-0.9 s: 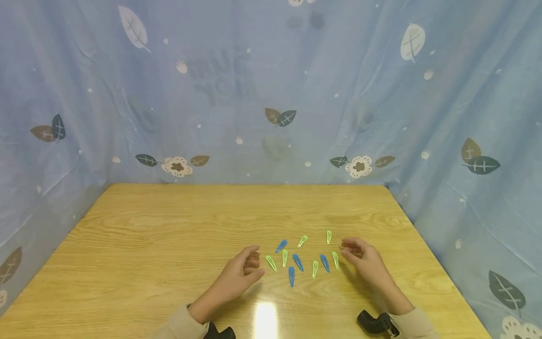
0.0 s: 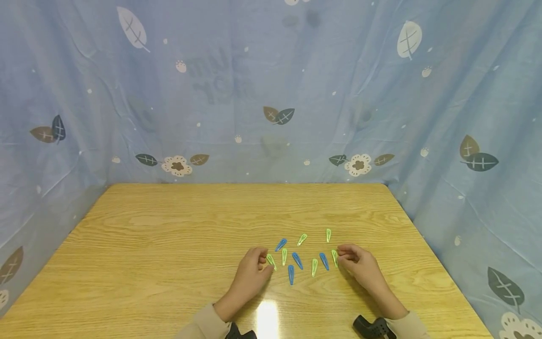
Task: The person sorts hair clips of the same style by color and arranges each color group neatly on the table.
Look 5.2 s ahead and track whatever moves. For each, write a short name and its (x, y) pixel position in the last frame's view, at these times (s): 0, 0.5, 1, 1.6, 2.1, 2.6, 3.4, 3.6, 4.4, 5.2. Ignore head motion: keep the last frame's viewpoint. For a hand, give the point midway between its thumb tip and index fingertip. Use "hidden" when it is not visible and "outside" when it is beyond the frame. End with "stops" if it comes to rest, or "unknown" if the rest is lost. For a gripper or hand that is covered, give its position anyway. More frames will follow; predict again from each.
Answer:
green hair clip: (271, 261) (271, 259) (270, 259) (271, 257) (270, 256) (270, 255) (257, 240) (250, 232) (247, 214) (247, 215)
left hand: (271, 261) (276, 262) (274, 263) (271, 261) (270, 260) (271, 258) (258, 241) (251, 233) (248, 215) (248, 217)

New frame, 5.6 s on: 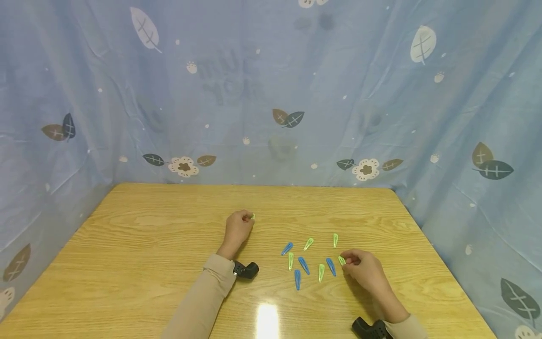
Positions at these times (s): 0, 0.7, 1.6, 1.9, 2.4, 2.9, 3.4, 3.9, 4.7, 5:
green hair clip: (342, 261) (340, 255) (283, 224) (270, 220) (260, 219) stops
right hand: (345, 264) (343, 254) (286, 223) (272, 219) (262, 218) (260, 218) (260, 220) (265, 216) (295, 219) (311, 222)

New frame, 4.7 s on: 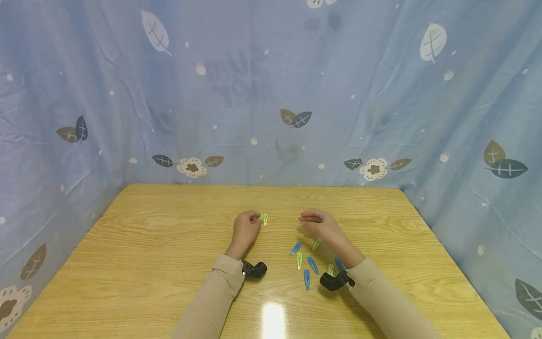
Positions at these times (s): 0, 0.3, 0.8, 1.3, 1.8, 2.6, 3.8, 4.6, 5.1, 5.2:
green hair clip: (344, 240) (344, 240) (344, 240) (344, 240) (344, 240) (344, 238) (338, 234) (314, 231) (293, 226) (289, 224)
right hand: (303, 219) (319, 222) (344, 228) (350, 234) (349, 237) (348, 241) (341, 234) (316, 230) (294, 225) (291, 224)

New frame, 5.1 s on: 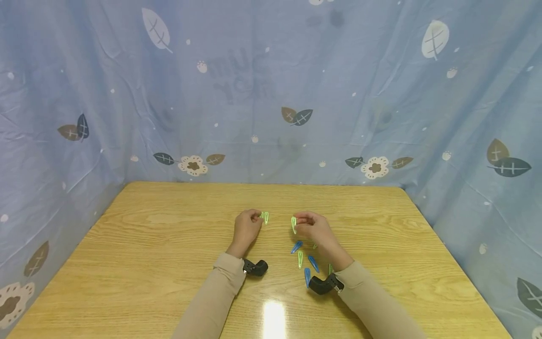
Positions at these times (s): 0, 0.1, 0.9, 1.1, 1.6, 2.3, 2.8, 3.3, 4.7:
green hair clip: (294, 224) (290, 222) (274, 218) stops
right hand: (295, 223) (292, 222) (276, 216) (274, 216) (273, 216) (273, 218) (274, 217) (279, 216) (329, 258)

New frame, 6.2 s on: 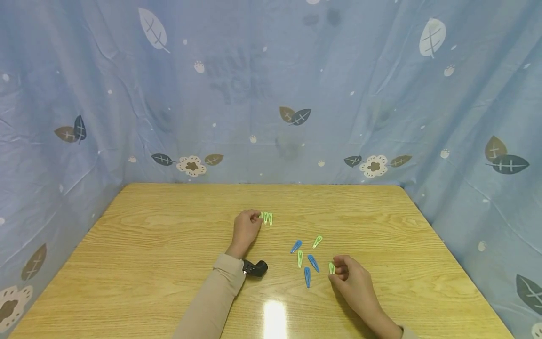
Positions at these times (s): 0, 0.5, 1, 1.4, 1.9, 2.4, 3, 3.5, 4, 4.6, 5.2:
green hair clip: (331, 268) (329, 269) (327, 267) (326, 267) (316, 253) (296, 230) (280, 219) (276, 219) stops
right hand: (335, 271) (334, 272) (332, 270) (329, 269) (319, 256) (299, 230) (283, 219) (278, 218) (278, 217) (278, 218) (294, 220)

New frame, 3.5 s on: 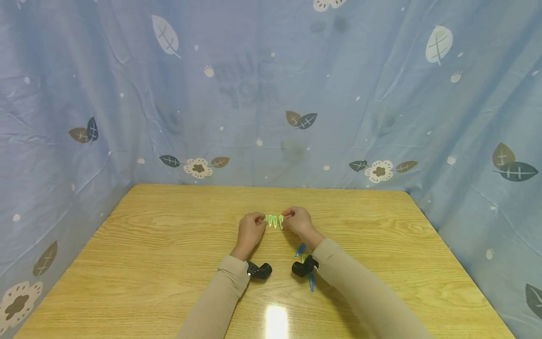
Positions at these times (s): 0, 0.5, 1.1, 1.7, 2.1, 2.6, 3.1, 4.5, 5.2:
right hand: (283, 221) (283, 220) (283, 220) (299, 223) (311, 230) (325, 238) (330, 243) (326, 246) (322, 237)

